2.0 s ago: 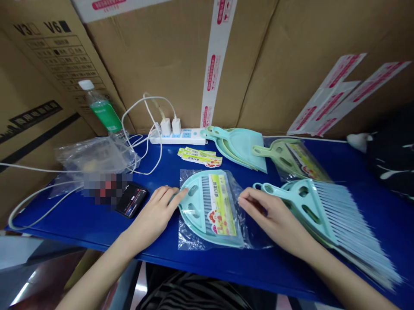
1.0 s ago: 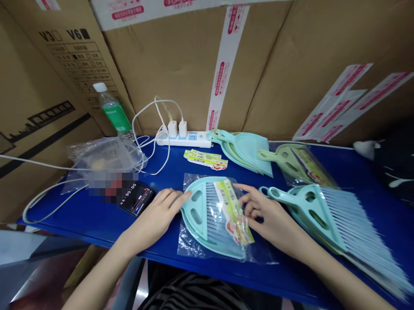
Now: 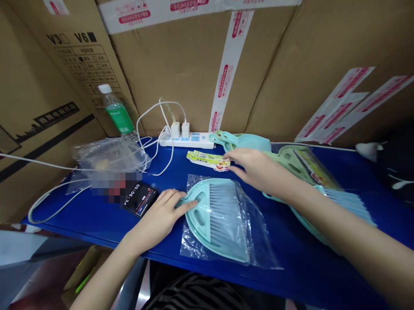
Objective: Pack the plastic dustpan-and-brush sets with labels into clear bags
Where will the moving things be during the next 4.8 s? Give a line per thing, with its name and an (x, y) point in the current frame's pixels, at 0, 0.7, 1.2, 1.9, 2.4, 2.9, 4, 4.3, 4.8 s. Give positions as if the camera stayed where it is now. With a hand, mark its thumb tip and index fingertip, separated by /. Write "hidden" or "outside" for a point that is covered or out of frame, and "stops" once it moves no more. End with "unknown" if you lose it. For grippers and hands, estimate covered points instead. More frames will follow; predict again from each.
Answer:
light blue dustpan: (213, 221) (213, 221) (223, 219) (233, 218) (239, 202) (230, 210) (227, 209) (228, 209) (233, 186)
light blue hand brush: (212, 214) (212, 214) (221, 213) (230, 211) (238, 195) (228, 203) (225, 201) (227, 197) (241, 212)
clear plastic bag: (226, 222) (226, 222) (234, 219) (240, 223) (121, 159) (108, 157) (112, 152) stops
left hand: (176, 206)/(196, 202) (178, 205)/(197, 201) (185, 206)/(200, 201) (186, 224)/(206, 219) (78, 191)/(82, 178) (86, 181)/(94, 167) (198, 200)/(198, 188) (201, 205)/(204, 194) (198, 206)/(207, 196)
right hand: (230, 167)/(221, 164) (269, 198)/(256, 197) (248, 206)/(244, 202) (260, 202)/(251, 171) (268, 191)/(260, 163) (253, 196)/(249, 172) (259, 194)/(245, 175) (227, 236)/(226, 226) (239, 233)/(245, 240)

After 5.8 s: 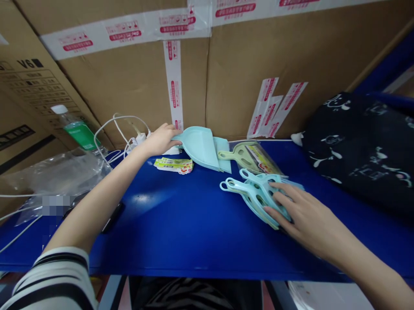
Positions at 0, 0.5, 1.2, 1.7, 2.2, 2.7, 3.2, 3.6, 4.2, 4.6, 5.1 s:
light blue dustpan: (199, 146) (206, 148) (214, 153) stops
light blue hand brush: (277, 191) (274, 191) (289, 202) stops
light green dustpan: (252, 158) (252, 158) (252, 158) (256, 157) (232, 150) (195, 179) (178, 203) (174, 218) stops
green brush with grey bristles: (252, 157) (252, 157) (252, 157) (256, 156) (232, 149) (194, 177) (176, 200) (173, 214) stops
clear plastic bag: (260, 159) (260, 159) (262, 158) (261, 158) (237, 153) (204, 183) (190, 205) (187, 219) (187, 220) (182, 217) (162, 227)
yellow-green paper label: (262, 158) (262, 158) (262, 158) (265, 155) (244, 149) (206, 176) (192, 200) (188, 216) (188, 218) (188, 218) (197, 214)
left hand: (182, 143)/(183, 137) (188, 142)/(193, 138) (195, 145)/(203, 138) (239, 156)/(236, 155) (213, 152)/(213, 144) (165, 185)/(174, 171) (140, 203)/(154, 181) (141, 213)/(155, 192) (143, 214)/(158, 194) stops
right hand: (264, 205)/(266, 204) (263, 212)/(265, 203) (271, 163)/(270, 167) (269, 165)/(270, 168) (259, 161)/(259, 167) (247, 183)/(250, 190) (216, 185)/(209, 186) (220, 184)/(205, 176) (205, 201)/(202, 205) (198, 208)/(200, 206) (207, 208)/(195, 196)

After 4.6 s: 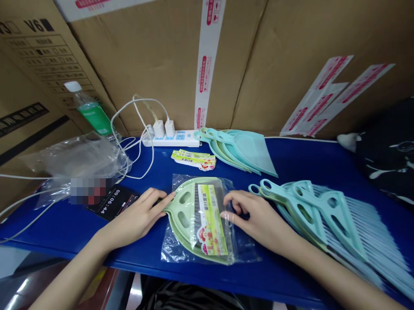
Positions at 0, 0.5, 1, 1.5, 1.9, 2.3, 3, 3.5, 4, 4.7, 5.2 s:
light green dustpan: (197, 221) (197, 221) (197, 221) (197, 221) (197, 221) (192, 222) (197, 215) (206, 201) (199, 205) (207, 211) (221, 203)
green brush with grey bristles: (195, 216) (195, 216) (195, 216) (195, 216) (195, 216) (189, 216) (194, 207) (204, 193) (197, 199) (204, 205) (225, 200)
clear plastic bag: (208, 220) (191, 235) (191, 235) (191, 235) (191, 235) (201, 222) (202, 216) (113, 186) (76, 163) (74, 161) (74, 161)
yellow-green paper label: (212, 220) (225, 218) (205, 159) (193, 159) stops
left hand: (164, 211)/(181, 192) (162, 211)/(179, 192) (147, 222)/(166, 205) (142, 227)/(172, 219) (147, 215)/(172, 209) (151, 211)/(177, 203) (154, 218)/(185, 214) (75, 219)/(98, 201) (60, 183)/(70, 172) (175, 214)/(176, 197) (195, 220)/(194, 198)
right hand: (224, 210)/(226, 209) (235, 213)/(221, 197) (213, 154)/(205, 148) (201, 167)/(194, 170) (220, 207)/(213, 197) (217, 204)/(207, 192) (219, 212)/(206, 182) (226, 201)/(216, 170) (220, 205)/(213, 172) (222, 217)/(213, 204) (209, 237)/(216, 238)

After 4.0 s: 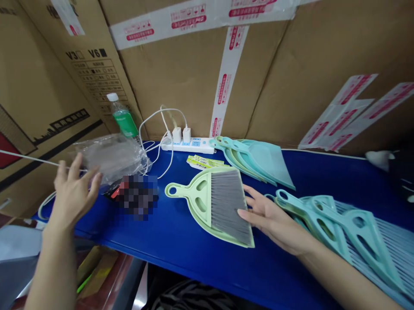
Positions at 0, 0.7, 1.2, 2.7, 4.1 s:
light green dustpan: (215, 207) (222, 212) (237, 205) (265, 156) (276, 160)
green brush with grey bristles: (213, 201) (222, 205) (243, 203) (366, 226) (332, 208)
stack of blue and green brushes: (336, 228) (336, 228) (336, 228) (336, 228) (324, 222)
left hand: (99, 173)/(106, 166) (194, 211)/(193, 196) (213, 217)/(211, 198) (249, 145)/(246, 149) (273, 208)/(275, 194)
right hand: (237, 206)/(228, 178) (238, 218)/(229, 205) (224, 237)/(231, 238) (340, 253)/(337, 239) (302, 229)/(293, 203)

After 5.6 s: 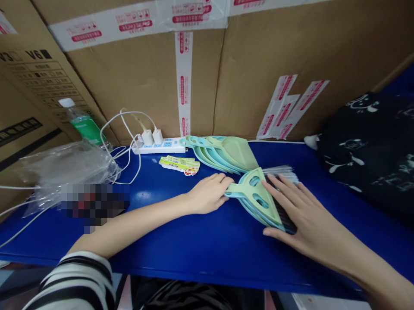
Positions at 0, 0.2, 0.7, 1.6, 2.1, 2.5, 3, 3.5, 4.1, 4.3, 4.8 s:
stack of blue and green brushes: (265, 205) (265, 205) (262, 206) (241, 211) stops
left hand: (227, 197)/(231, 188) (228, 197)/(234, 182) (199, 198)/(209, 181) (173, 215)/(182, 208) (173, 216)/(182, 207) (173, 215)/(181, 208) (172, 215)/(181, 208) (169, 213)/(173, 211) stops
right hand: (260, 226)/(261, 180) (259, 225)/(258, 181) (257, 220)/(257, 180) (250, 215)/(250, 184) (234, 210)/(239, 181) (233, 212)/(238, 181) (190, 211)/(188, 190) (190, 209)/(181, 204) (190, 214)/(185, 208) (189, 214)/(182, 207) (191, 209)/(184, 201)

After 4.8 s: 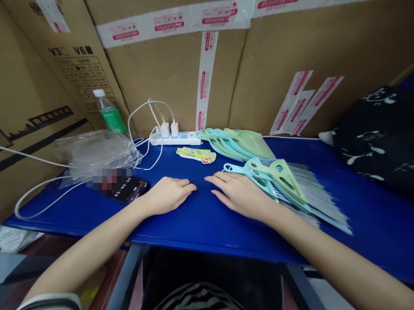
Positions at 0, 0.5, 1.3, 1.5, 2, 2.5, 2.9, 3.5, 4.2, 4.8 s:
light green dustpan: (252, 143) (252, 143) (252, 143) (252, 143) (259, 142) (252, 136) (212, 148) (197, 196) (215, 221) (216, 219)
green brush with grey bristles: (290, 180) (290, 180) (290, 180) (290, 180) (283, 174) (279, 176) (279, 176) (268, 185) (217, 199) (219, 219)
left hand: (190, 192)/(193, 192) (190, 190)/(198, 186) (197, 184)/(196, 184) (207, 166)/(206, 166) (245, 143)/(248, 146) (242, 140)/(240, 142) (196, 160)/(194, 163) (173, 207)/(175, 213) (173, 213)/(184, 214) (178, 189)/(179, 198)
right hand: (213, 189)/(204, 183) (214, 189)/(208, 185) (226, 185)/(220, 181) (227, 184)/(222, 181) (255, 174)/(254, 167) (259, 176)/(257, 169) (260, 171)/(262, 167) (237, 169)/(233, 164) (182, 198)/(174, 190) (200, 204)/(192, 197)

